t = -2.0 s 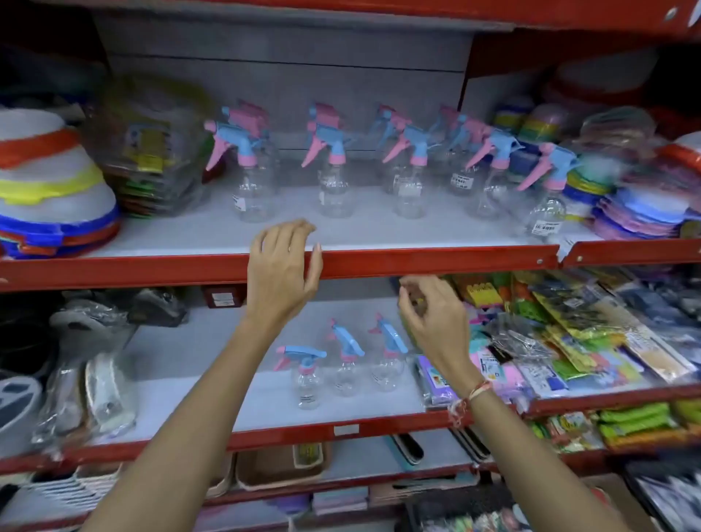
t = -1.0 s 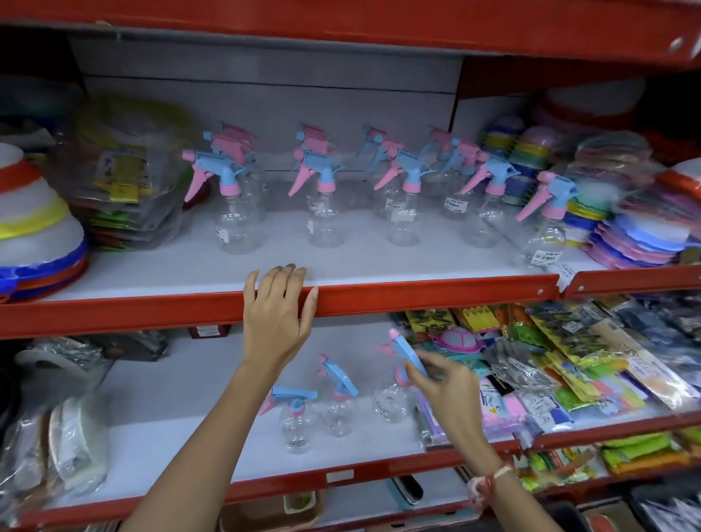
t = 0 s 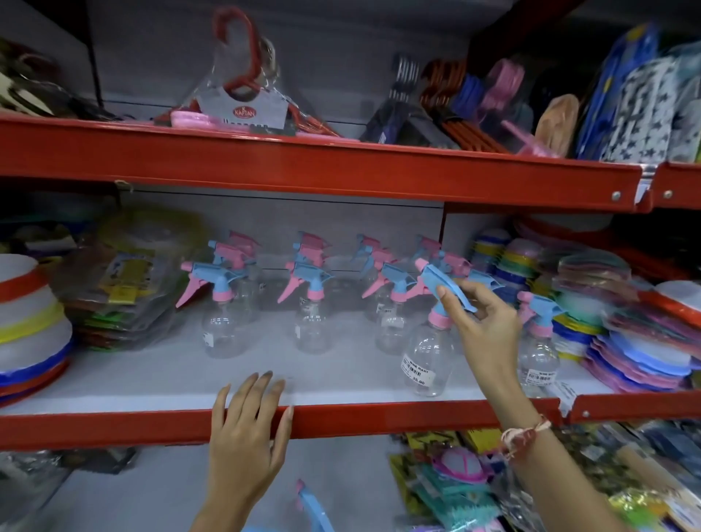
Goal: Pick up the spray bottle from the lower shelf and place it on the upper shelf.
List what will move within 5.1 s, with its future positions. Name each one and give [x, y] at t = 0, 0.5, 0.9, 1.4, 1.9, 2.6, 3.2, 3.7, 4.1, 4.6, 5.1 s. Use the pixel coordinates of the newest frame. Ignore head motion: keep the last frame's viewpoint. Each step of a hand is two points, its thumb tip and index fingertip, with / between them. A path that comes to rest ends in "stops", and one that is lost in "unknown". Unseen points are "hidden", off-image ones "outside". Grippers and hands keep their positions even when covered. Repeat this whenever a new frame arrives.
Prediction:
clear spray bottle with blue and pink trigger: [314, 516] [314, 516] [314, 516] [314, 516] [314, 516] outside [311, 521] [308, 344] [324, 339] stops
left hand: [285, 406]/[278, 384] [286, 405]/[279, 381] [284, 405]/[278, 383] [285, 404]/[278, 381] [279, 411]/[268, 377] [218, 419]/[215, 382] [218, 421]/[218, 380] stops
right hand: [445, 289]/[445, 284] [428, 302]/[432, 290] [394, 374]/[445, 337] [414, 378]/[442, 335] [410, 379]/[444, 348] [313, 522]/[318, 507] [313, 493]/[306, 484] [316, 305]/[317, 288] [321, 300]/[326, 293] [301, 348]/[352, 309] [307, 372]/[341, 337]

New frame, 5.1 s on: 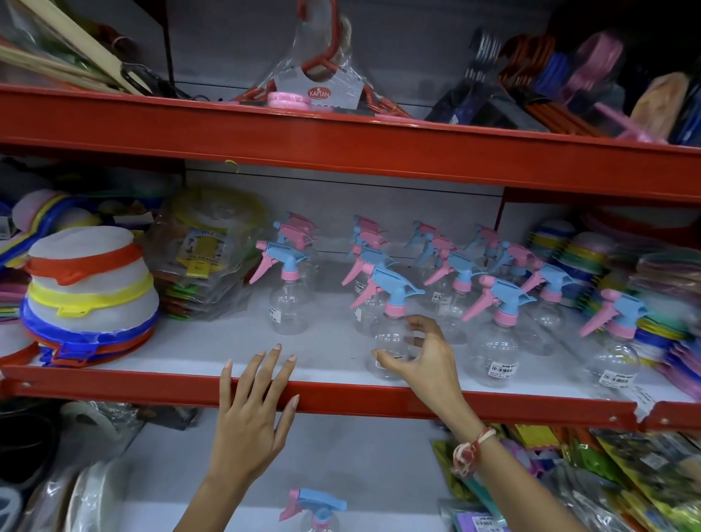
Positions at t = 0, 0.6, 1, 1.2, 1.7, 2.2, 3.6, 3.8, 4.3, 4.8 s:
clear spray bottle with blue and pink trigger: [320, 522] [320, 522] [320, 522] outside [302, 517] [291, 369] [293, 321] stops
left hand: [294, 397]/[289, 357] [288, 397]/[285, 354] [243, 392]/[241, 351] [242, 393]/[242, 353] [243, 393]/[244, 354] [224, 390]/[228, 352] [224, 395]/[230, 358] [225, 395]/[230, 357] [257, 370]/[263, 355] [497, 373]/[500, 381]
right hand: [374, 354]/[406, 322] [374, 353]/[405, 317] [303, 433]/[304, 426] [301, 506]/[314, 466] [303, 500]/[302, 491] [299, 335]/[298, 316] [268, 359]/[310, 320] [278, 360]/[304, 315] [325, 353]/[334, 321] [572, 357]/[568, 361]

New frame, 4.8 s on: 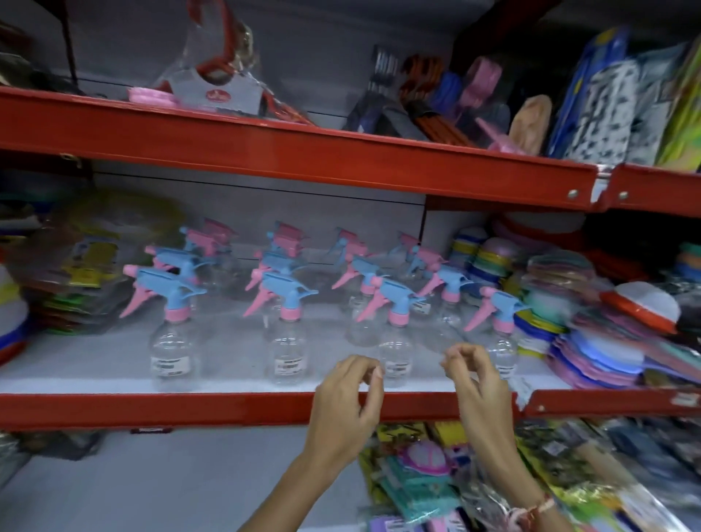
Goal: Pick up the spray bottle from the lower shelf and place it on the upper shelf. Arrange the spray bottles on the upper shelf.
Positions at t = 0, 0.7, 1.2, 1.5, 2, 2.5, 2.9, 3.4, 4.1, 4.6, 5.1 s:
clear spray bottle with blue and pink trigger: [288, 329] [288, 329] [288, 329] [288, 329] [288, 329] [288, 329] [288, 329] [288, 329] [271, 331] [269, 332] [263, 331]
clear spray bottle with blue and pink trigger: [501, 338] [493, 339] [483, 339] stops
left hand: [376, 371]/[383, 379] [474, 320]/[462, 344] [464, 319]/[454, 340] [418, 342]/[437, 357] [372, 328]/[368, 326] [359, 330]/[380, 363] [360, 331]/[364, 334] [247, 338]/[263, 340] [219, 326]/[257, 328] [220, 323]/[255, 333] [97, 336]/[135, 330]
right hand: [448, 351]/[444, 355] [541, 331]/[511, 333] [526, 326]/[485, 332] [531, 340]/[495, 346] [430, 331]/[418, 328] [403, 336]/[392, 332] [399, 338]/[395, 332] [326, 349]/[323, 339] [284, 324]/[287, 333] [287, 328]/[290, 330] [205, 330]/[216, 328]

